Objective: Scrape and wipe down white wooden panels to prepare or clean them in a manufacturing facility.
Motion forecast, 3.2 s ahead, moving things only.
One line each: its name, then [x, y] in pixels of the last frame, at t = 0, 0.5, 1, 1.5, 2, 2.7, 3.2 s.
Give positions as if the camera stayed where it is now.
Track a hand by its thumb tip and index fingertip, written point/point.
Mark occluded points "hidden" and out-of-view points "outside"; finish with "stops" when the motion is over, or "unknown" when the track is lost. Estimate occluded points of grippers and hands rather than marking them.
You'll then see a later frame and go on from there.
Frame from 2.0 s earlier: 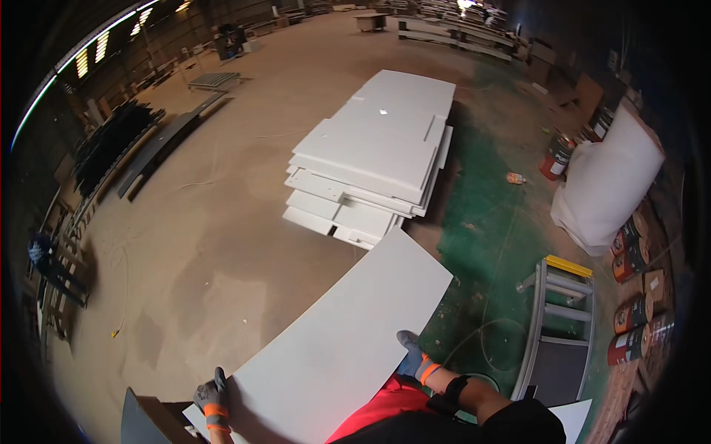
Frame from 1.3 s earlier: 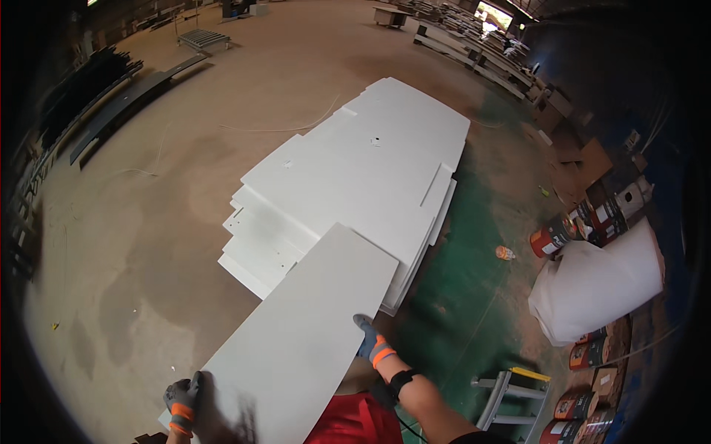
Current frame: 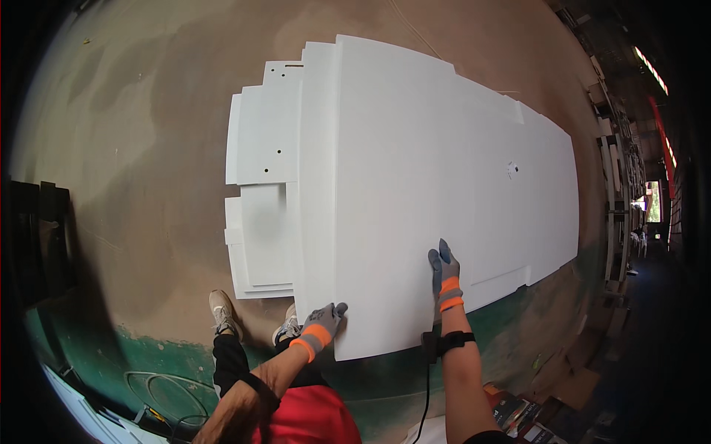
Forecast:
long plain white panel: [398, 189] [401, 180] [401, 173] [402, 178] [376, 217] [366, 199] [383, 188]
left hand: [343, 306]/[335, 311] [349, 271]/[331, 251] [352, 276]/[334, 249] [344, 274]/[335, 256] [312, 239]/[309, 240] [317, 220]/[312, 225] [338, 229]/[334, 231]
right hand: [434, 252]/[440, 243] [451, 270]/[462, 252] [429, 246]/[445, 229] [425, 245]/[443, 227] [439, 239]/[439, 230] [411, 315]/[404, 319] [423, 317]/[412, 316]

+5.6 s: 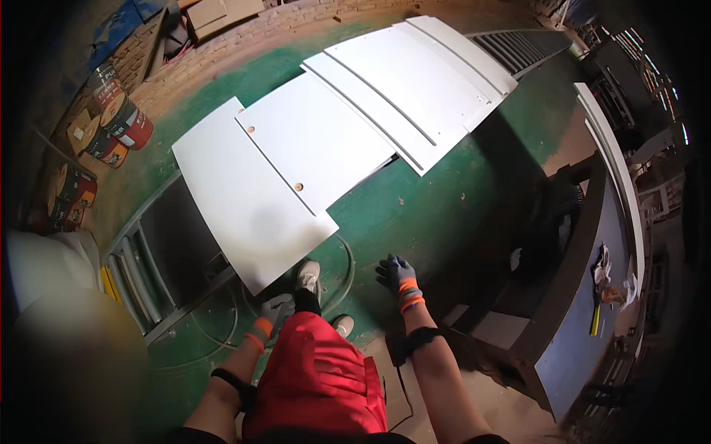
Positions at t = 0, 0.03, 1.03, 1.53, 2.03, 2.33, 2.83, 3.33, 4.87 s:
white panel with two round hinge holes: [317, 141] [317, 141] [303, 141] [311, 165] [441, 277] [494, 356] [534, 373] [543, 368] [531, 364]
beige rag: [601, 270] [601, 270] [601, 270] [601, 270] [601, 270] [601, 270] [601, 270] [601, 270] [572, 348]
yellow-handled scraper: [595, 315] [595, 315] [595, 315] [595, 315] [595, 315] [595, 315] [595, 315] [595, 315] outside
left hand: [288, 303]/[289, 297] [284, 302]/[286, 295] [234, 161]/[248, 163] [242, 185]/[248, 189] [358, 277]/[366, 272] [404, 318]/[410, 309] [482, 388]/[487, 375] [502, 396]/[494, 393] [571, 359]/[586, 343]
right hand: [391, 255]/[387, 255] [385, 253]/[381, 254] [346, 233]/[333, 246] [393, 257]/[379, 274] [469, 395]/[443, 399] outside/[456, 443] [518, 437]/[504, 437] [544, 420]/[539, 421] outside

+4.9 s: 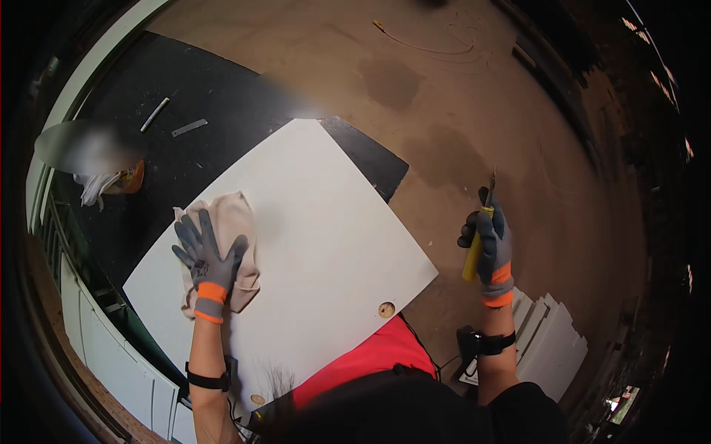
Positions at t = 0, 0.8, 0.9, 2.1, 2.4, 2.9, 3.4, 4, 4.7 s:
white panel with two round hinge holes: [283, 266] [283, 266] [283, 266] [283, 266] [283, 266] [283, 266] [281, 279] [272, 275] [248, 291]
beige rag: [222, 250] [231, 196] [231, 195] [245, 201] [245, 208] [242, 211] [200, 360] [226, 385] [224, 397]
yellow-handled scraper: [481, 228] [439, 300] [439, 301] [424, 271] [371, 194] [328, 125] [319, 124] [205, 202] [130, 271]
left hand: [241, 241]/[207, 212] [216, 171]/[219, 146] [212, 172]/[214, 148] [230, 166]/[224, 150] [238, 172]/[225, 153] [235, 179]/[222, 157] [181, 356]/[165, 350] [203, 385]/[192, 382] [216, 400]/[194, 394]
right hand: [480, 215]/[479, 196] [438, 318]/[440, 292] [437, 317]/[439, 291] [432, 281]/[424, 252] [384, 198]/[377, 184] [340, 124]/[329, 121] [338, 119]/[317, 120] [215, 188]/[210, 192] [133, 269]/[134, 266]

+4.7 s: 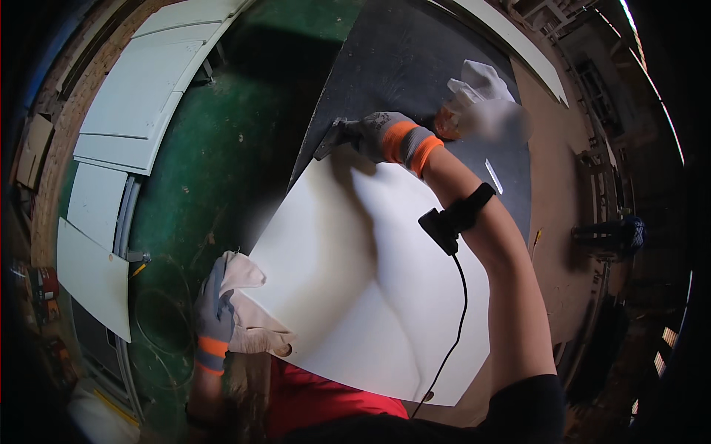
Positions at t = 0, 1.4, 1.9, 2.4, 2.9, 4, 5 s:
white panel with two round hinge holes: [372, 283] [370, 285] [370, 285] [370, 285] [370, 285] [385, 281] [385, 271]
beige rag: [247, 309] [158, 325] [218, 361] [193, 329] [181, 291] [284, 111] [410, 425]
yellow-handled scraper: [350, 135] [469, 338] [352, 322] [259, 279] [282, 307] [445, 413] [458, 413]
left hand: [224, 292]/[215, 261] [179, 302]/[173, 301] [196, 363]/[195, 358] [163, 329]/[161, 318] [149, 283]/[146, 268] [283, 97]/[284, 102] [412, 430]/[429, 422]
right hand: [360, 144]/[355, 138] [479, 359]/[486, 334] [365, 344]/[353, 329] [278, 319]/[256, 286] [275, 323]/[273, 290] [462, 412]/[458, 403] [475, 415]/[476, 406]

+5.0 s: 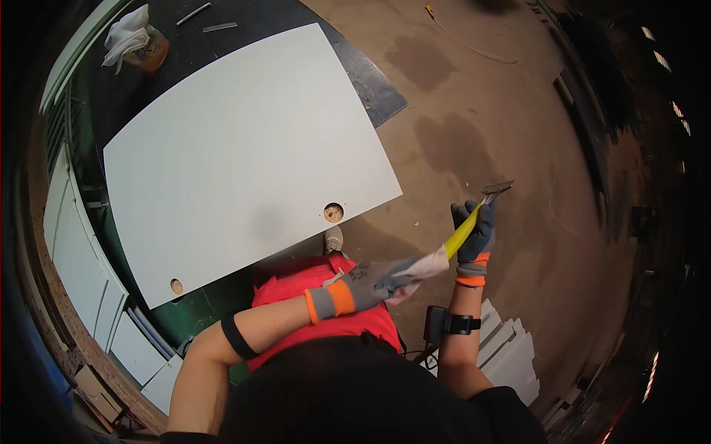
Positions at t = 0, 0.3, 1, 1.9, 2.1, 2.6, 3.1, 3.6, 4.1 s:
beige rag: [413, 275] [320, 158] [96, 190] [115, 83] stops
yellow-handled scraper: [471, 220] [478, 214] [409, 109] [207, 36] stops
white cloth: [128, 36] [128, 36] [128, 36] [128, 36] [128, 36] outside [221, 15] [231, 42] [243, 37]
clear plastic bottle with orange label: [150, 52] [150, 52] [150, 52] [150, 52] [150, 52] [150, 52] [162, 41] [174, 32] [184, 48]
left hand: [390, 287]/[410, 261] [335, 157]/[330, 127] [71, 183]/[81, 162] [126, 83]/[110, 78] [107, 79]/[113, 67] [115, 64]/[106, 58] [178, 58]/[168, 42] [171, 51]/[172, 26] [187, 68]/[173, 44]
right hand: [487, 208]/[486, 196] [498, 197]/[497, 181] [397, 99]/[392, 61] [165, 50]/[144, 16] [144, 61]/[111, 42] outside outside/[221, 5] [257, 18]/[236, 25] [284, 15]/[257, 19]

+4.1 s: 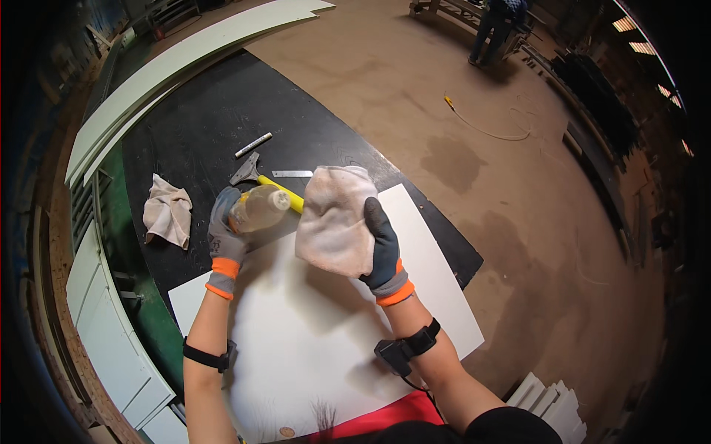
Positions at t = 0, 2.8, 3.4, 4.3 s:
white cloth: [336, 220] [259, 432] outside [419, 397]
clear plastic bottle with orange label: [258, 210] [235, 211] stops
left hand: [255, 221]/[237, 194] outside/[285, 438] outside/[291, 440] [243, 397]/[219, 390]
right hand: [379, 202]/[344, 195] [273, 441]/[239, 438] outside [420, 411]/[403, 402]

